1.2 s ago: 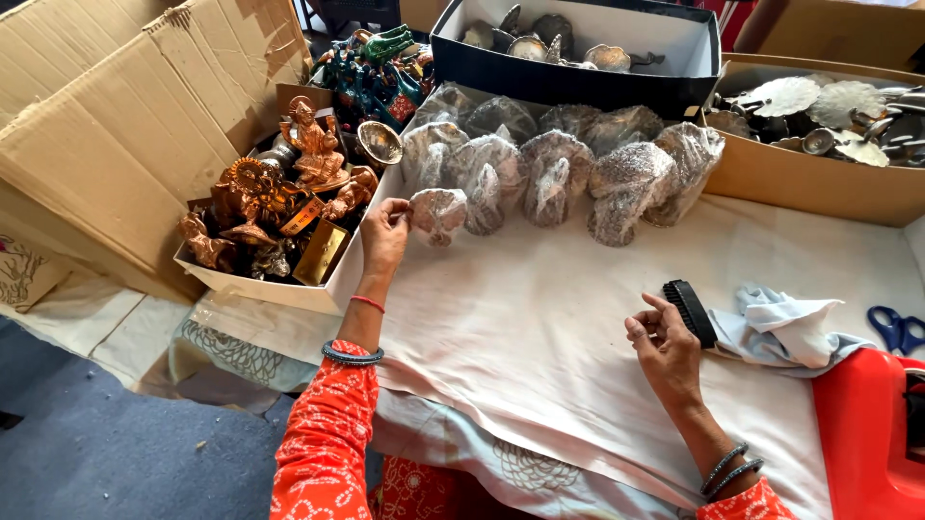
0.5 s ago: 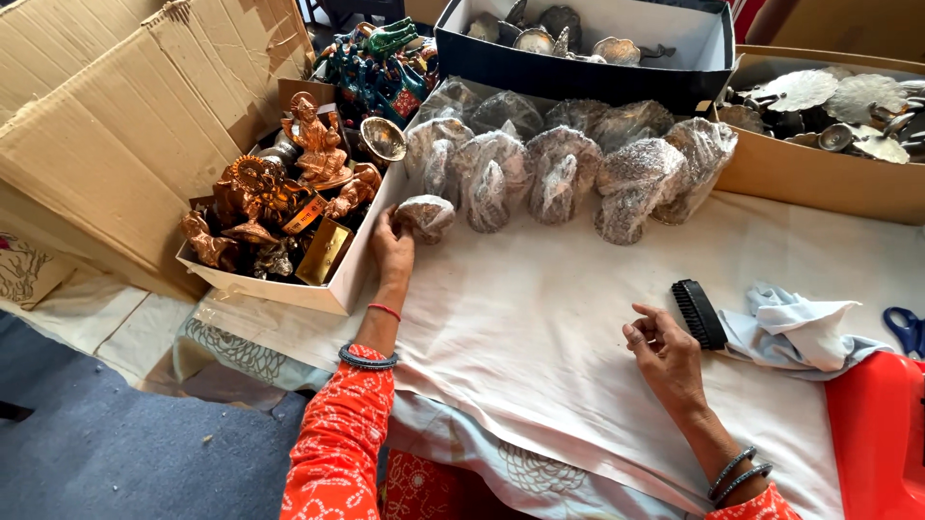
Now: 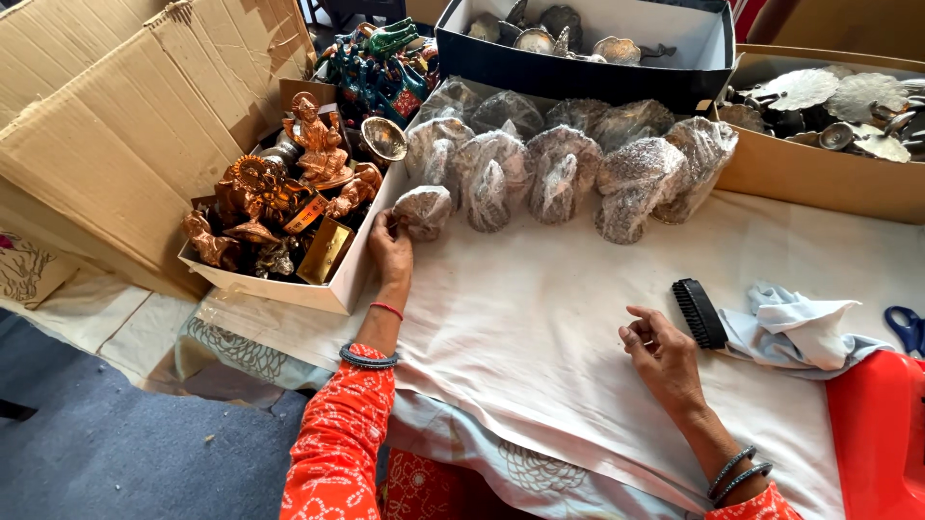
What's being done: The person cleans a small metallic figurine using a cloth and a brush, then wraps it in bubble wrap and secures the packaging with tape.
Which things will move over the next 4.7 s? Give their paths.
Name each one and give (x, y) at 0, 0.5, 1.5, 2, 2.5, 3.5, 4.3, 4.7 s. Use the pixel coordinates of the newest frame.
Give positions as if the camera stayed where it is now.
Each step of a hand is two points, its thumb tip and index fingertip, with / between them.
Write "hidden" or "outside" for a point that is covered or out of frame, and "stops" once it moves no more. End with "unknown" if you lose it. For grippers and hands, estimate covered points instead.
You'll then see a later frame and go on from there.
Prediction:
metal peacock figurine: (880, 146) (880, 146) (880, 146) (880, 146) (880, 146) (921, 140) (658, 357) (621, 264)
left hand: (407, 219)/(402, 210) (432, 232)/(384, 206) (489, 258)/(486, 245) (643, 314)/(646, 303) (632, 319)/(637, 311) (644, 314)/(648, 309) (642, 303)/(651, 334) (597, 260)/(605, 264)
right hand: (624, 330)/(629, 310) (617, 331)/(621, 313) (622, 337)/(624, 329) (660, 315)/(664, 312) (700, 272)/(705, 269) (903, 149)/(909, 137) (662, 322)/(677, 342) (721, 300)/(733, 297)

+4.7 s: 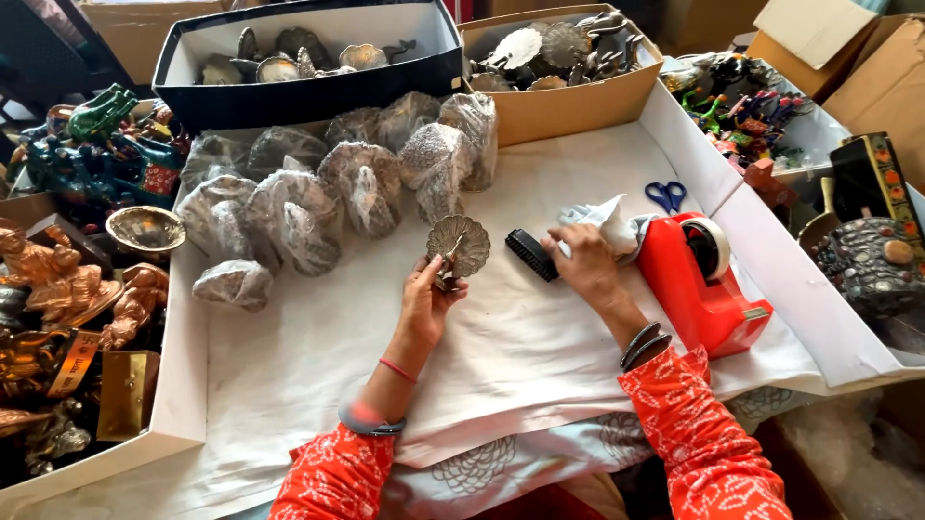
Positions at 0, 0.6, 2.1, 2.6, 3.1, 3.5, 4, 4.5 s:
metal peacock figurine: (457, 250) (464, 253) (491, 284) (489, 280) (487, 275) (479, 266) (459, 248) (468, 260)
black cleaning brush: (530, 254) (505, 244) (493, 257) (502, 251) (513, 252) (498, 244) (494, 251) (492, 253)
left hand: (436, 256)/(444, 256) (452, 264)/(463, 258) (473, 283)/(484, 279) (471, 281)/(482, 273) (474, 284)/(481, 271) (466, 275)/(472, 261) (457, 268)/(468, 262) (471, 276)/(479, 260)
right hand: (543, 241)/(551, 233) (505, 256)/(516, 224) (508, 273)/(495, 245) (520, 266)/(507, 238) (535, 260)/(508, 245) (518, 264)/(502, 235) (501, 275)/(502, 234) (492, 281)/(500, 239)

